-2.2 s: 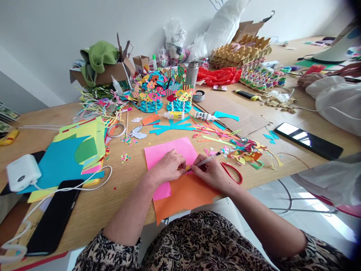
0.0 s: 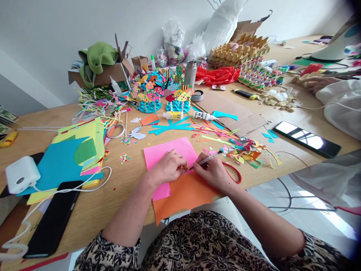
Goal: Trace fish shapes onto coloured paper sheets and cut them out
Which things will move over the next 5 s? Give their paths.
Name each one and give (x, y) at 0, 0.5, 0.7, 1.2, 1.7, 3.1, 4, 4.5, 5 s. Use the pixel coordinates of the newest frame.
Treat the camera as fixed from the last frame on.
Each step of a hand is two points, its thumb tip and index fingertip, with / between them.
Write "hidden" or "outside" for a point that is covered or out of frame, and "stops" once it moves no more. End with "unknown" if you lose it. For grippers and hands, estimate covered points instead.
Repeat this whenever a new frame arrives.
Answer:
right hand: (196, 165)/(197, 169) (196, 165)/(197, 169) (196, 164)/(197, 168) (196, 164)/(199, 168) (197, 163)/(199, 168) (198, 163)/(201, 167) (197, 163)/(199, 167) (198, 163)/(200, 167) (197, 160)/(191, 158)

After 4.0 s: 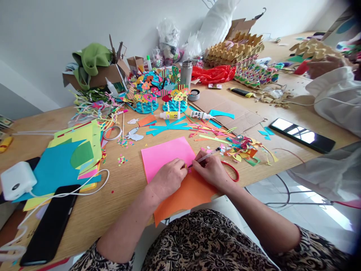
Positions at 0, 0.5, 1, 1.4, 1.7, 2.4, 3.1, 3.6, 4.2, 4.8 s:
pen: (205, 157) (205, 158) (205, 165) (199, 169) (196, 169) (196, 169) (185, 164) (183, 156) (167, 138) (147, 147)
small paper fish template: hidden hidden (184, 168) (179, 169) (179, 169) (179, 169) (179, 169) (175, 165) (154, 150) (135, 147)
left hand: (181, 171)/(184, 175) (182, 171)/(184, 175) (179, 169)/(186, 171) (107, 149)/(72, 139) (118, 153)/(100, 142) (172, 169)/(173, 165) (165, 164)/(170, 160) (166, 157)/(166, 153) (150, 148)/(146, 143) (126, 143)/(128, 143)
right hand: (195, 162)/(197, 167) (196, 163)/(198, 167) (194, 160)/(188, 158) (188, 167)/(185, 163) (185, 169)/(182, 165) (188, 167)/(181, 163) (184, 166)/(172, 163) (176, 164)/(170, 157) (153, 145)/(153, 141) (142, 146)/(133, 148)

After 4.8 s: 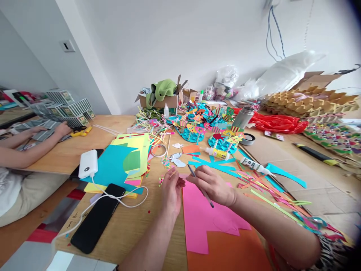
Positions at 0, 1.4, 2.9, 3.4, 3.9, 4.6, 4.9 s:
pink paper sheet: (209, 214) (209, 214) (209, 214) (209, 214) (209, 214) (209, 214) (216, 209)
pen: (201, 187) hidden (265, 232) (264, 259) (273, 254) (268, 223) (268, 223)
small paper fish template: (184, 177) (177, 145) (183, 152) stops
left hand: (180, 172)/(177, 169) (181, 174)/(176, 169) (201, 197)/(209, 196) (199, 196)/(205, 193) stops
right hand: (195, 182)/(186, 180) (183, 144)/(181, 140) (244, 230)/(235, 216) (244, 235)/(243, 239) (252, 229)/(245, 229) (247, 243)/(251, 245) (242, 237)/(248, 246)

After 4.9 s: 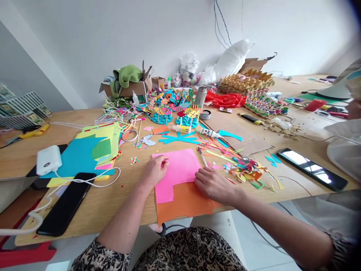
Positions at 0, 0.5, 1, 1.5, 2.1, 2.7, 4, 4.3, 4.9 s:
pink paper sheet: (178, 168) (172, 159) (172, 163) (167, 154) (172, 161) (166, 141) (172, 146) (173, 148) (176, 147)
red-handled scissors: (226, 194) (226, 194) (226, 194) (223, 188) (228, 184) (189, 190) (178, 179) stops
left hand: (166, 163)/(170, 160) (146, 144)/(151, 158) (163, 155)/(166, 160) (161, 157)/(161, 152) (162, 162)/(163, 157) (157, 152)/(156, 142) (163, 154)/(163, 148) (164, 155)/(164, 149) (165, 157)/(166, 150)
right hand: (197, 181)/(201, 186) (197, 153)/(198, 159) (198, 168)/(196, 171) (225, 187)/(229, 192) (225, 187)/(223, 185) (178, 186)/(185, 195) (174, 174)/(183, 183) (172, 172)/(182, 182) (173, 170)/(179, 181)

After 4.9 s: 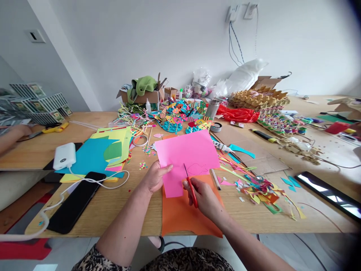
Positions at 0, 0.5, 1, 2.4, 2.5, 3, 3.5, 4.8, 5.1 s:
pink paper sheet: (186, 157) (182, 154) (184, 155) (186, 159) (188, 159) (188, 161) (189, 164) stops
red-handled scissors: (191, 188) (203, 199) (222, 193) (220, 188) (221, 189) (232, 199) (243, 183) (229, 182) (229, 180)
right hand: (183, 181)/(188, 193) (191, 192)/(198, 203) (209, 185)/(212, 196) (207, 183)/(213, 194) (207, 183)/(212, 193) (218, 197)/(224, 206) (231, 191)/(247, 196) (219, 191)/(241, 190) (220, 189)/(240, 188)

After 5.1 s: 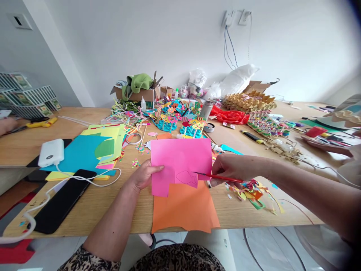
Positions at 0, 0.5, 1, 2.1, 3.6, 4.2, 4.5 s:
red-handled scissors: (218, 177) (224, 176) (220, 178) (211, 180) (208, 182) (206, 184) (205, 183)
left hand: (166, 168)/(168, 163) (155, 171)/(160, 164) (157, 166)/(162, 162) (166, 167)/(167, 161) (167, 169)/(170, 162) stops
right hand: (210, 186)/(228, 185) (217, 188)/(230, 192) (212, 190)/(231, 184) (200, 185)/(219, 189) (195, 190)/(219, 192) (194, 191)/(219, 192) (195, 187)/(216, 191)

